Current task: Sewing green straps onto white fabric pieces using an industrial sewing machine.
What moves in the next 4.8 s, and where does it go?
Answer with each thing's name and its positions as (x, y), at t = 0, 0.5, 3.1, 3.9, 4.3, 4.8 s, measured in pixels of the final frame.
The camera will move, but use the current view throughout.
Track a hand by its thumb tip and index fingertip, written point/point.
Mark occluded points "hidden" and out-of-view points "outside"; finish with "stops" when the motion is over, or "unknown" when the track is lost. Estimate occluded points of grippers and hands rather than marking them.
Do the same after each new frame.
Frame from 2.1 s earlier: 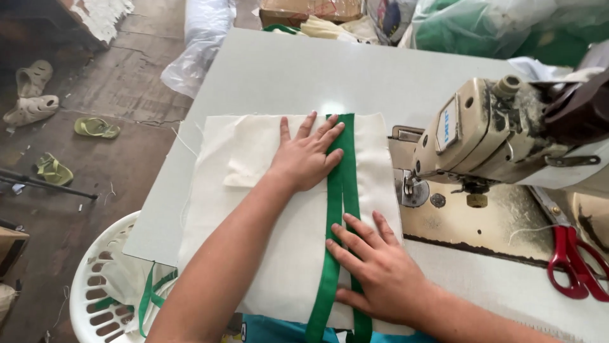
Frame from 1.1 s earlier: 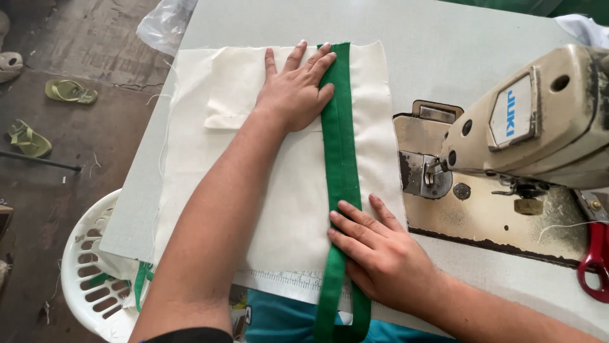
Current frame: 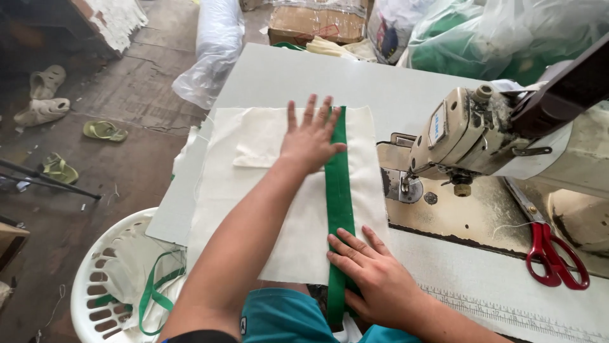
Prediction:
white fabric panel with pocket: (290, 195) (291, 194) (287, 180) (286, 181) (285, 181) (291, 186)
green strap: (339, 200) (339, 215) (337, 198) (337, 202) (337, 201) (339, 206)
orange marking chalk: hidden hidden (501, 251) (334, 235) (332, 236) (495, 234)
left hand: (346, 144)/(339, 106) (344, 167)/(337, 139) (342, 255)/(339, 212) (342, 256)/(338, 214) (342, 255)/(338, 213) (347, 261)/(343, 216)
right hand: (347, 288)/(327, 256) (349, 310)/(326, 279) (470, 254)/(463, 240) (339, 237)/(336, 232) (340, 235)/(336, 233) (458, 236)/(456, 226)

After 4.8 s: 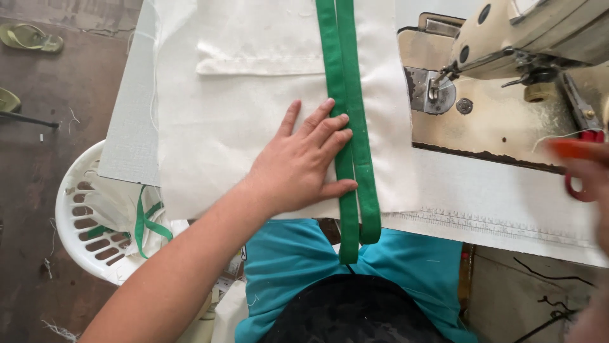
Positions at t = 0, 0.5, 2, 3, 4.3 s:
white fabric panel with pocket: (284, 95) (318, 119) (480, 188) (496, 189) (515, 184)
green strap: (349, 119) (381, 132) (465, 191) (447, 188) (435, 176)
left hand: (360, 187)/(353, 132) (392, 98)/(379, 40) (407, 198)/(410, 135) (432, 192)/(434, 122) (427, 195)/(432, 121)
right hand: (511, 153)/(510, 139) outside (461, 176)/(460, 145) (449, 166)/(443, 135) (435, 165)/(437, 128)

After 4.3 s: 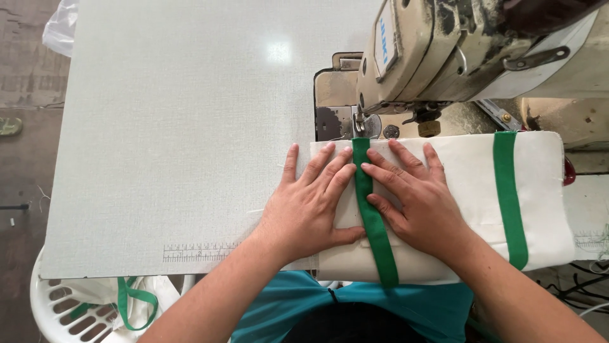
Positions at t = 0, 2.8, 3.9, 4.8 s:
left hand: (368, 232)/(356, 160) (364, 192)/(356, 133) (365, 195)/(357, 136) (373, 269)/(367, 267)
right hand: (371, 199)/(363, 165) (608, 159)/outside unknown

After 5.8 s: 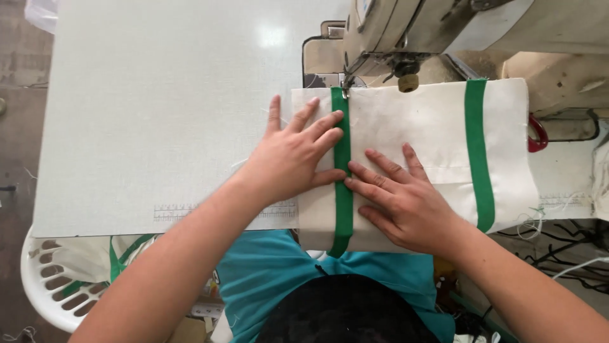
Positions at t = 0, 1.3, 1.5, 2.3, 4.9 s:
white fabric panel with pocket: (414, 167) (408, 141) (410, 149) (389, 158) (397, 148)
green strap: (343, 171) (346, 153) (345, 158) (344, 154) (339, 152)
red-handled scissors: (536, 131) hidden hidden (506, 118) (504, 122)
left hand: (348, 179)/(341, 135) (336, 59)/(339, 34) (341, 54)/(347, 47) (351, 33)/(355, 2) unknown
right hand: (361, 213)/(345, 180) (454, 133)/(465, 107) (492, 126)/(523, 111) (510, 150)/(521, 138) (502, 157)/(518, 127)

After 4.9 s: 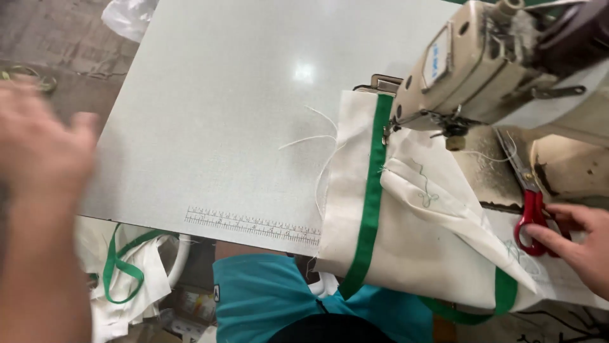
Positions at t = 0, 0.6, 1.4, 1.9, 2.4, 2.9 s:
red-handled scissors: (531, 198) (557, 231) (555, 249) (481, 280) (344, 338) (328, 292)
right hand: (527, 232)/(545, 207) (586, 232)/(577, 223) (548, 265)/(561, 236) unknown

